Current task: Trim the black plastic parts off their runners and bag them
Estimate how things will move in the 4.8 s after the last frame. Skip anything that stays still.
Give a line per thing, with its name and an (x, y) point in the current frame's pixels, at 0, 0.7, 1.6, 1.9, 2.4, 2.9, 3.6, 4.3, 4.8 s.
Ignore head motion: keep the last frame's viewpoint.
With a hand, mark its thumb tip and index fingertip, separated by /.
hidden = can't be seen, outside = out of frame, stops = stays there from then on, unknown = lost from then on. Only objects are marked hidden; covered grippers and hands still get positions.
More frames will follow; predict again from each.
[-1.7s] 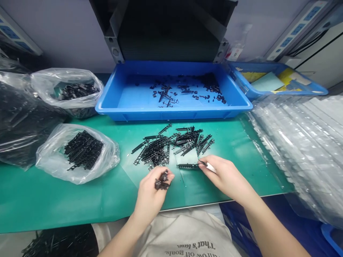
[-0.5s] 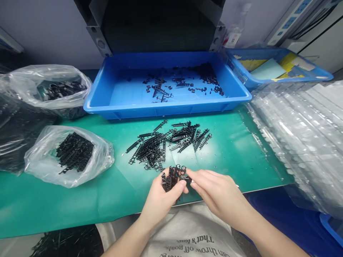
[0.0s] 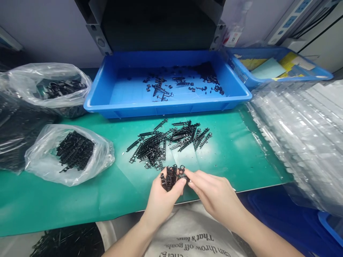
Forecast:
white-handled trimming knife: (189, 181) (190, 172) (200, 188) (202, 172) (187, 181) (184, 184) (192, 176) (194, 168) (179, 160)
thick bunch of black plastic strips: (169, 178) (158, 177) (161, 177) (165, 176) (163, 176) (162, 179) (160, 178) (161, 182) (140, 179)
black plastic strip with ring end: hidden hidden (179, 192) (179, 176) (180, 174) (178, 176) (174, 174) (173, 175) hidden
left hand: (182, 177)/(180, 178) (167, 175)/(167, 173) (178, 179)/(174, 186) (182, 180)/(178, 175) (180, 178)/(180, 182) (178, 179)/(177, 184) (176, 177)/(173, 174) (176, 179)/(172, 179) (154, 172)/(156, 176)
right hand: (191, 182)/(181, 171) (182, 174)/(180, 167) (195, 182)/(188, 185) (193, 173)/(185, 164) (188, 182)/(177, 172) (186, 184)/(176, 174) (182, 175)/(179, 172) (182, 168)/(185, 177) (172, 162)/(177, 165)

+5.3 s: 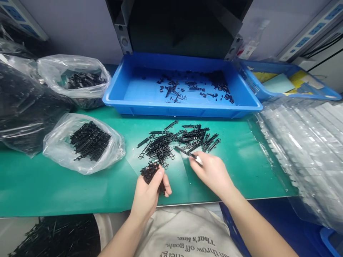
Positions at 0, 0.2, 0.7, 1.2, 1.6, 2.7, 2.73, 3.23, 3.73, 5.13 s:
white-handled trimming knife: (198, 159) (215, 170) (210, 170) (197, 179) (196, 181) (202, 180) (202, 179) (202, 176) (231, 176) (231, 184)
thick bunch of black plastic strips: (152, 173) (163, 172) (175, 173) (173, 173) (173, 174) (172, 177) (173, 177) (158, 172) (91, 131) hidden
black plastic strip with ring end: (185, 152) (193, 163) (190, 171) (190, 172) (189, 173) (187, 174) (187, 174) hidden hidden hidden
left hand: (166, 167)/(165, 175) (179, 170)/(173, 169) (192, 177)/(189, 174) (191, 173)/(187, 169) (191, 175)/(186, 172) (191, 176)/(184, 176) (191, 177)/(184, 176) (170, 167)/(165, 164) (96, 130)/(83, 123) (173, 157)/(172, 156)
right hand: (192, 159)/(190, 160) (207, 166)/(200, 165) (199, 168)/(196, 171) (198, 180)/(188, 170) (198, 183)/(189, 172) (192, 179)/(187, 172) (191, 177)/(187, 174) (191, 171)/(195, 183) (218, 169)/(220, 182) (221, 179)/(218, 185)

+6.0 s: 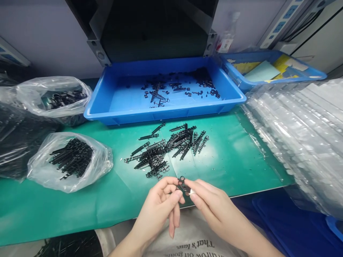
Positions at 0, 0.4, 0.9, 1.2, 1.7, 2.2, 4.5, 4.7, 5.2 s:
white-handled trimming knife: (191, 192) (190, 193) (189, 194) (188, 194) (203, 188) (198, 188) (186, 182) (184, 193) (183, 195)
small bunch of black plastic strips: (181, 186) (181, 186) (181, 186) (180, 186) (155, 175) (145, 170) (156, 190) (157, 189) (159, 193)
left hand: (181, 188)/(181, 186) (181, 187)/(181, 186) (183, 186)/(182, 190) (183, 186)/(181, 189) (162, 174)/(160, 170) (155, 165)/(157, 163) (173, 191)/(172, 187) (173, 190)/(172, 184) (174, 194)/(175, 188)
right hand: (193, 192)/(180, 181) (190, 195)/(179, 182) (191, 194)/(180, 182) (191, 195)/(179, 182) (194, 186)/(187, 177) (186, 187)/(180, 182) (188, 188)/(177, 173) (184, 194)/(171, 181) (184, 197)/(170, 183)

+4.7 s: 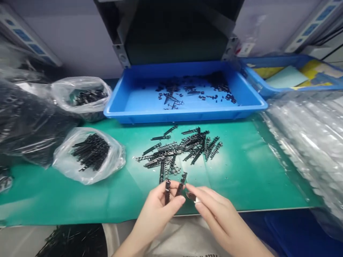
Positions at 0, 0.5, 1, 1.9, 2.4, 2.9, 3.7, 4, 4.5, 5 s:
white-handled trimming knife: (196, 200) (195, 202) (193, 205) (192, 205) (193, 206) (193, 208) (209, 190) (203, 188) (190, 199) (191, 201)
small bunch of black plastic strips: (167, 192) (170, 196) (171, 201) (170, 201) (172, 204) (171, 206) (174, 208) (170, 203) (164, 196) (166, 197)
black plastic strip with ring end: (181, 184) (183, 189) (184, 190) (183, 191) (184, 192) (183, 194) (186, 198) (185, 197) (180, 191) (181, 191)
left hand: (184, 195)/(183, 189) (185, 200)/(185, 193) (186, 199)/(188, 197) (184, 198)/(185, 198) (185, 202)/(186, 200) (186, 202)/(186, 204) (189, 208)/(185, 208) (186, 206)/(186, 202) (179, 194)/(178, 189) (181, 197)/(180, 191)
right hand: (196, 201)/(183, 186) (196, 205)/(182, 188) (196, 206)/(182, 190) (193, 207)/(181, 191) (196, 208)/(182, 190) (194, 210)/(181, 195) (194, 188)/(188, 183) (186, 186)/(183, 192) (192, 202)/(179, 188) (192, 202)/(178, 188)

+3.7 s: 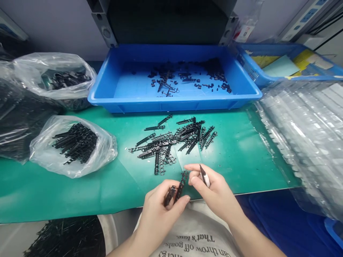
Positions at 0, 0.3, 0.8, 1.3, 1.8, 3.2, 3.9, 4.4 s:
white-handled trimming knife: (205, 177) (199, 176) (187, 187) (187, 188) (184, 187) (175, 158) (193, 161) (179, 176)
small bunch of black plastic strips: (170, 196) (166, 191) (160, 186) (162, 186) (161, 186) (139, 178) (158, 177) (154, 177)
black plastic strip with ring end: (182, 186) (181, 185) (176, 179) (177, 180) (176, 179) hidden hidden hidden
black plastic strip with ring end: hidden hidden hidden hidden hidden (167, 153) (173, 169) (171, 168)
left hand: (185, 195)/(180, 195) (182, 193)/(181, 190) (175, 183)/(173, 178) (177, 185)/(176, 180) (175, 183)/(174, 180) (153, 170)/(157, 173) (175, 174)/(175, 172) (169, 173)/(169, 167)
right hand: (190, 176)/(184, 171) (182, 175)/(179, 180) (188, 189)/(175, 176) (188, 189)/(174, 177) (186, 189)/(173, 176) (171, 159)/(171, 153) (183, 161)/(178, 160) (181, 176)/(171, 165)

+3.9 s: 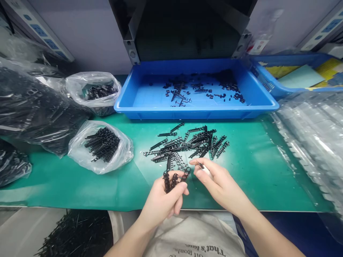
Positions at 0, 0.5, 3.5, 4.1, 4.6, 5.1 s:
white-handled trimming knife: (204, 168) (190, 182) hidden hidden (210, 186) (201, 190)
small bunch of black plastic strips: (170, 181) (166, 181) hidden hidden (176, 185) (178, 182)
left hand: (186, 180)/(186, 179) (181, 178)/(180, 173) unknown
right hand: (195, 168)/(189, 167) (192, 183)/(182, 171) unknown

